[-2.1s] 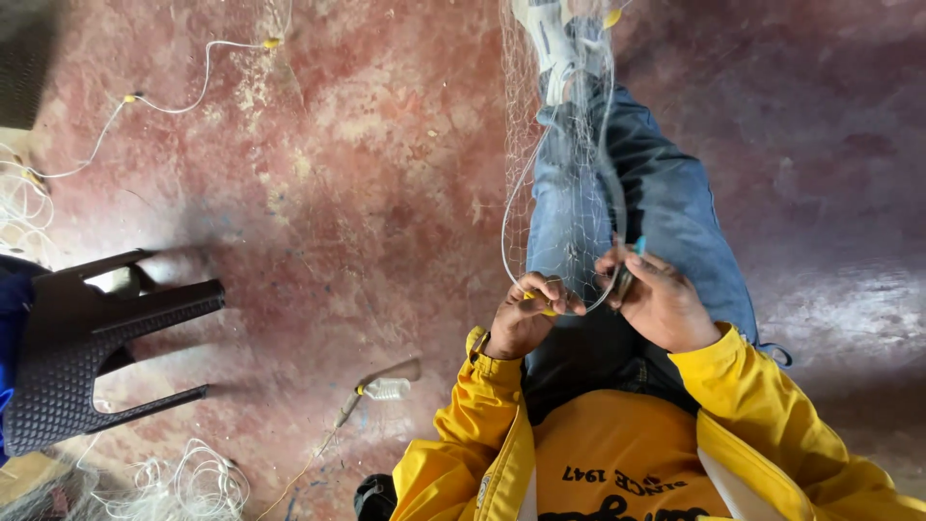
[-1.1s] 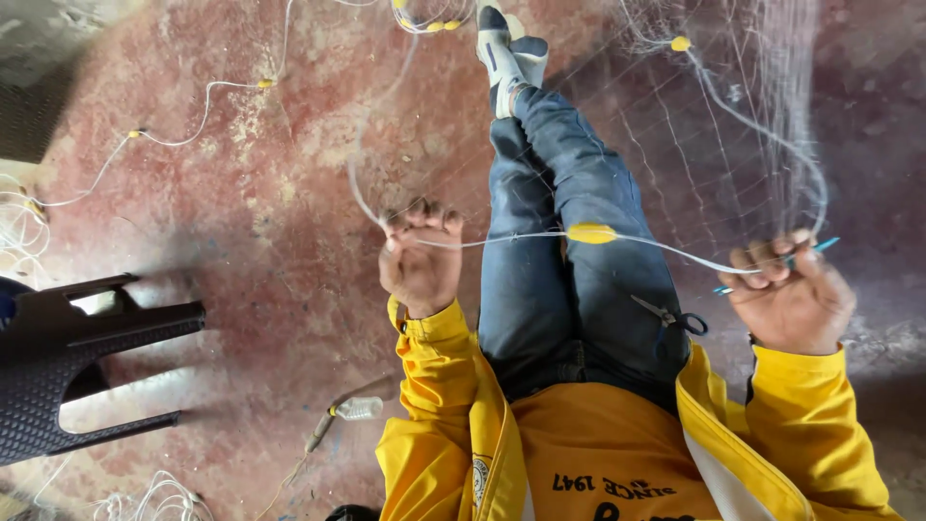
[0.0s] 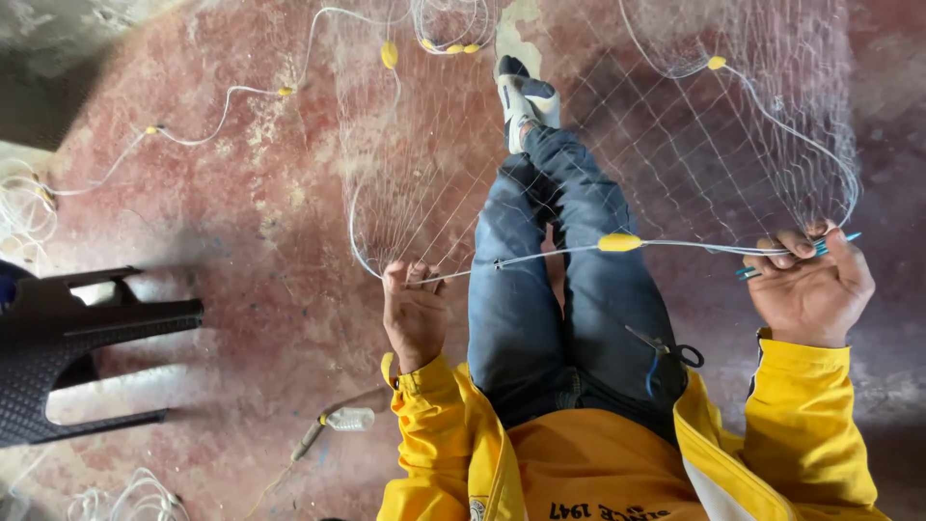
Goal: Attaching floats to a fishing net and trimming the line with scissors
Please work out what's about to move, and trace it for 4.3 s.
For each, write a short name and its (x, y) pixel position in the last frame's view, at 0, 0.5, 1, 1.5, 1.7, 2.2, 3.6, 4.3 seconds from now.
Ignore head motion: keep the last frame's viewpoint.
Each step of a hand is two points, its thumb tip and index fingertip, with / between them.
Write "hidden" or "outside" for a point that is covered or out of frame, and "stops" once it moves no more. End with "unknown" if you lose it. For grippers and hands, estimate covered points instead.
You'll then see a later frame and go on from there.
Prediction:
fishing net with white line and yellow floats: (608, 174) (595, 181) (570, 194) (557, 183) (549, 182) (554, 184) (504, 215) (513, 220)
teal netting needle: (799, 256) (791, 248) (761, 250) (734, 254) (731, 254) (739, 266) (604, 269) (620, 275)
left hand: (394, 277)/(399, 270) (395, 281)/(397, 272) (377, 291)/(377, 282) (368, 289)/(368, 282) (358, 293)/(358, 287) (355, 293)/(355, 289) (436, 296)/(447, 301) (401, 307)/(412, 303)
right hand: (828, 233)/(822, 235) (838, 224)/(833, 230) (811, 225)/(798, 228) (760, 235)/(754, 236) (755, 234)/(750, 232) (764, 246)/(760, 245) (590, 251)/(568, 252) (624, 249)/(616, 251)

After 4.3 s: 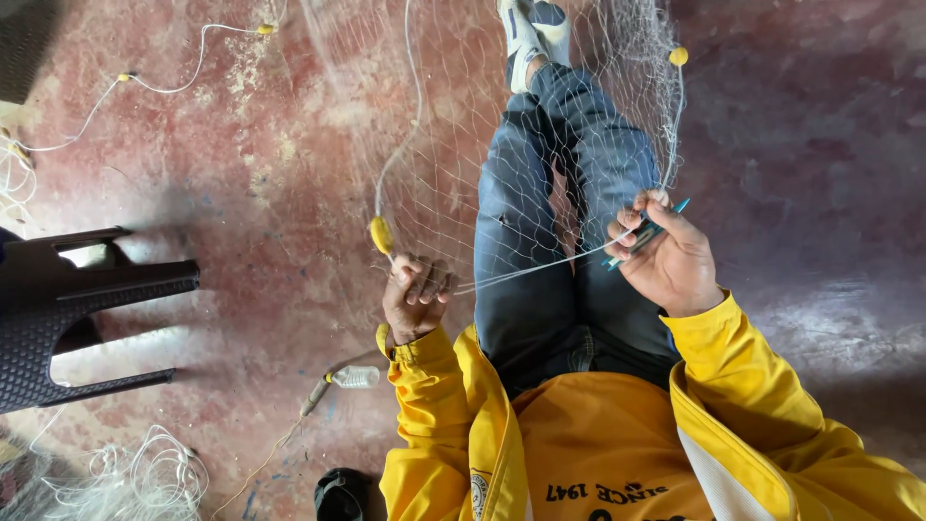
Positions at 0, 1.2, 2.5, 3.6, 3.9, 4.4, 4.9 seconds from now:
fishing net with white line and yellow floats: (528, 174) (508, 183) (503, 178) (515, 171) (499, 177) (540, 148) (527, 171)
teal netting needle: (647, 234) (646, 242) (684, 225) (740, 233) (694, 237) (588, 242) (585, 243)
left hand: (404, 272)/(416, 267) (362, 271)/(368, 262) (312, 285)/(311, 276) (307, 275)/(312, 272) (303, 266)/(302, 252) (503, 244)/(512, 235) (471, 245)/(482, 229)
right hand: (653, 205)/(643, 208) (660, 215)/(649, 211) (696, 191)/(687, 191) (757, 195)/(752, 203) (698, 208)/(705, 209) (561, 228)/(555, 223) (570, 220)/(560, 215)

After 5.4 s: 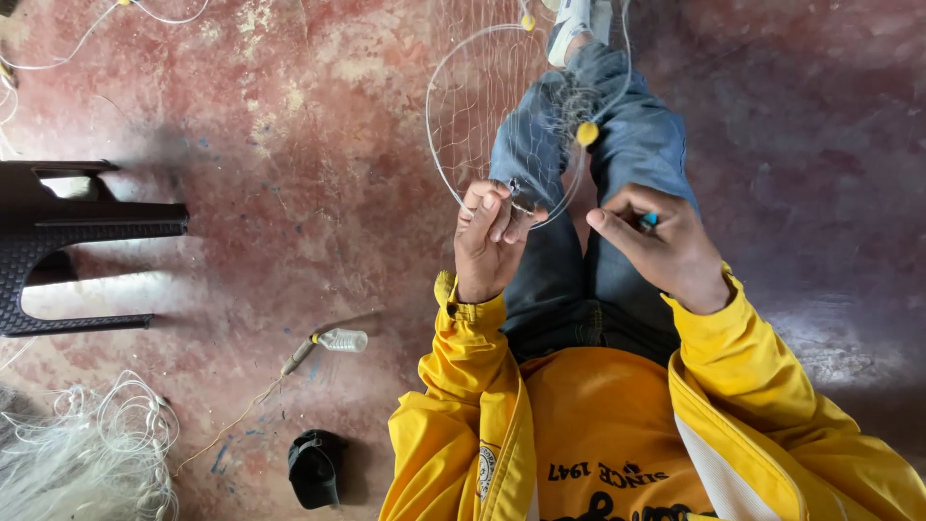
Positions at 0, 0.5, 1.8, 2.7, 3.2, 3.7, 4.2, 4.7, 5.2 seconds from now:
fishing net with white line and yellow floats: (528, 123) (541, 129) (535, 120) (523, 125) (513, 124) (517, 138) (485, 151) (522, 160) (607, 147)
teal netting needle: (648, 220) (630, 232) hidden (600, 223) (565, 241) (570, 284) (690, 204) (625, 244) (787, 271)
left hand: (493, 199)/(505, 192) (509, 198)/(523, 192) (495, 185)/(508, 178) (477, 186)/(490, 179) (464, 199)/(475, 195) (484, 230)/(492, 225) (430, 246)/(439, 243) (429, 255)/(443, 259) (398, 198)/(399, 190)
right hand: (593, 210)/(595, 222) (570, 220)/(569, 209) (546, 225)/(548, 196) (546, 217)/(543, 220) (509, 248)/(509, 214) (531, 266)/(536, 266) (647, 183)/(654, 211) (621, 210)/(609, 211) (781, 250)/(773, 256)

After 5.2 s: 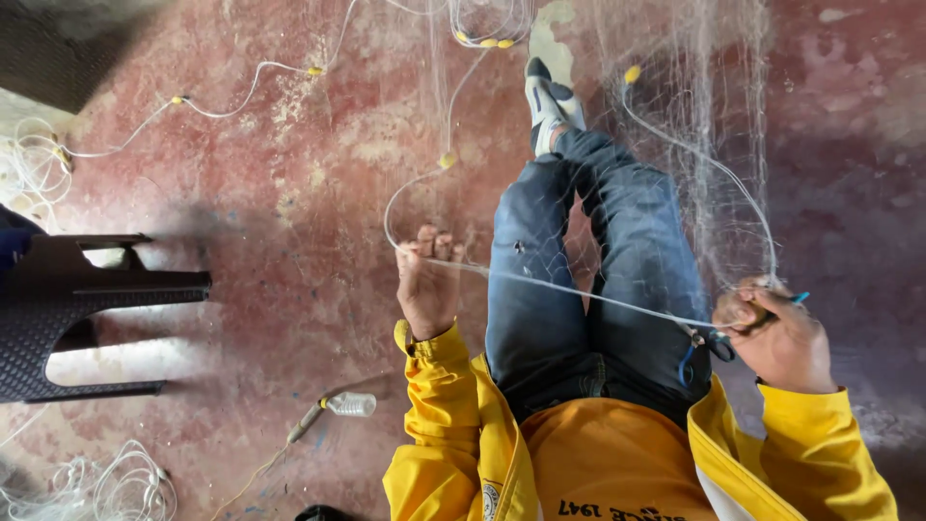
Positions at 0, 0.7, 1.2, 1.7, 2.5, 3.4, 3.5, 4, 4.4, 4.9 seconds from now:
fishing net with white line and yellow floats: (593, 210) (608, 174) (604, 166) (610, 169) (639, 189) (578, 175) (578, 175) (738, 178) (676, 152) (494, 74)
teal netting needle: (767, 314) (816, 286) (787, 295) (790, 306) (837, 322) (785, 312) (785, 313) (820, 385) (824, 364) (752, 362)
left hand: (414, 257)/(415, 250) (399, 261)/(400, 267) (408, 261)/(411, 260) (385, 259)/(390, 265) (439, 295)/(451, 310) (334, 289)/(349, 292) (334, 289)/(350, 293) (617, 153)/(661, 116) (432, 109)/(478, 105) (461, 136)/(495, 96)
right hand: (758, 295)/(752, 300) (831, 255)/(826, 264) (806, 262)/(803, 268) (808, 272)/(805, 280) (863, 291)/(860, 298) (801, 279)/(795, 288) (801, 281)/(796, 289) (780, 382)/(780, 378) (797, 349)/(804, 338) (712, 377)/(719, 346)

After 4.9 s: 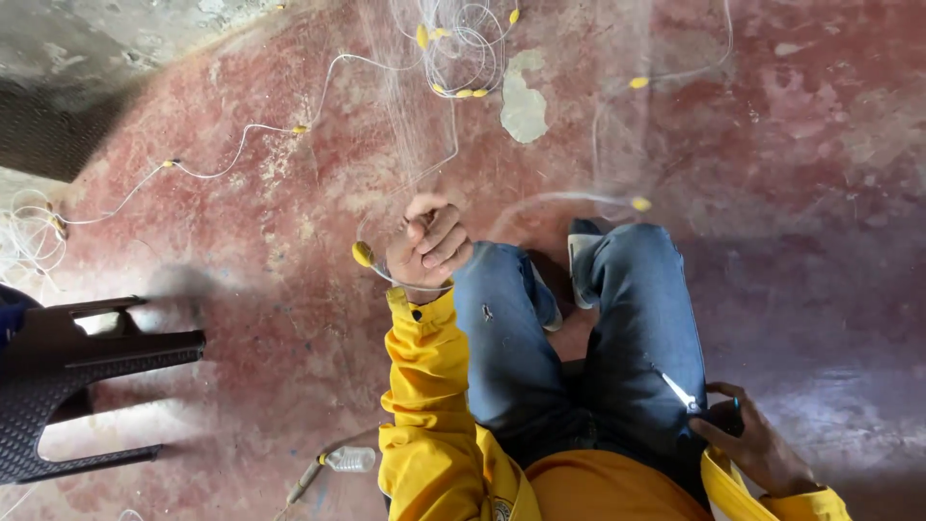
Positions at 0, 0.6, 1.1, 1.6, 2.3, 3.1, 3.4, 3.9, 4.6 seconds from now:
fishing net with white line and yellow floats: (441, 166) (388, 180) (382, 190) (375, 188) (301, 144) (339, 172) (329, 167) (301, 121) (367, 133)
teal netting needle: (735, 407) (809, 444) (479, 295) (570, 256) hidden hidden hidden hidden (431, 188)
blue-handled scissors: (692, 405) (760, 434) (432, 275) (373, 256) (318, 231) (344, 245) (339, 248) (301, 196) (384, 185)
left hand: (414, 226)/(444, 186) (341, 217)/(343, 202) (365, 270)/(391, 201) (337, 249)/(361, 225) (287, 226)/(312, 222) (275, 349)/(297, 353) (283, 314)/(305, 321) (285, 175)/(310, 186) (361, 193)/(385, 193)
right hand: (697, 425)/(703, 389) (765, 445)/(751, 443) (448, 296)/(428, 277) (541, 259)/(528, 273) (562, 352)/(565, 351) (523, 305)/(526, 302) (527, 322)/(532, 321) (510, 271)/(512, 262) (394, 198)/(379, 169)

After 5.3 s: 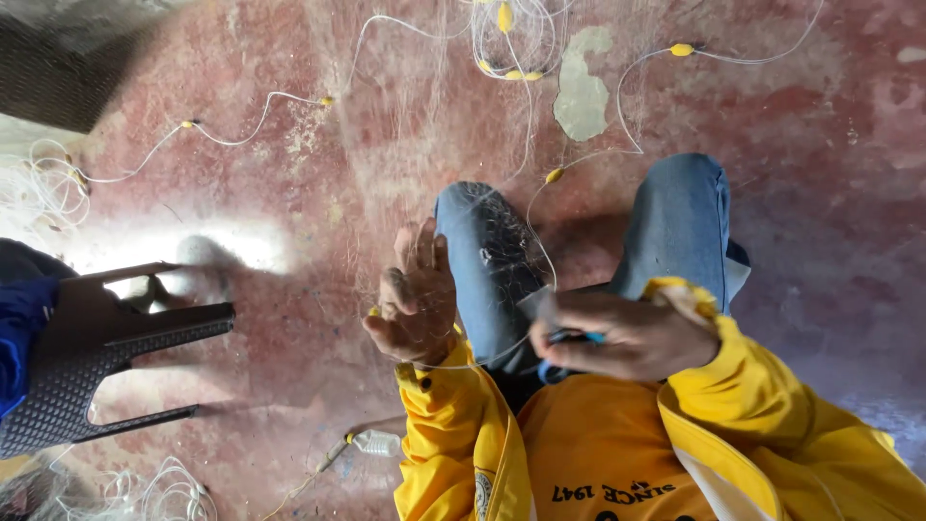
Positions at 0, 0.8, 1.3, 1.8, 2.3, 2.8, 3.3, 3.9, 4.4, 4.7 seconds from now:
fishing net with white line and yellow floats: (434, 210) (413, 224) (413, 222) (414, 214) (421, 228) (406, 234) (403, 241) (447, 193) (507, 167) (512, 143)
teal netting needle: (586, 337) (661, 292) (673, 271) (687, 242) (708, 203) (559, 117) (664, 122) (790, 128) (794, 170) (783, 185)
blue-handled scissors: (553, 340) (649, 298) (660, 288) (692, 286) (701, 173) (573, 75) (522, 35) (833, 83) (795, 135) (780, 155)
left hand: (347, 325)/(405, 312) (350, 311)/(416, 260) (364, 300)/(421, 267) (377, 302)/(440, 249) (386, 312)/(433, 275) (361, 308)/(378, 268) (359, 319)/(393, 280) (407, 235)/(418, 233) (433, 181)/(442, 182) (454, 176)/(471, 201)
right hand: (550, 353)/(534, 355) (639, 298)/(650, 258) (691, 322)/(671, 279) (701, 310)/(695, 284) (659, 241)/(667, 189) (562, 125)/(527, 70) (484, 34)/(516, 45) (770, 144)/(791, 80) (718, 181)/(734, 122) (708, 198)/(728, 145)

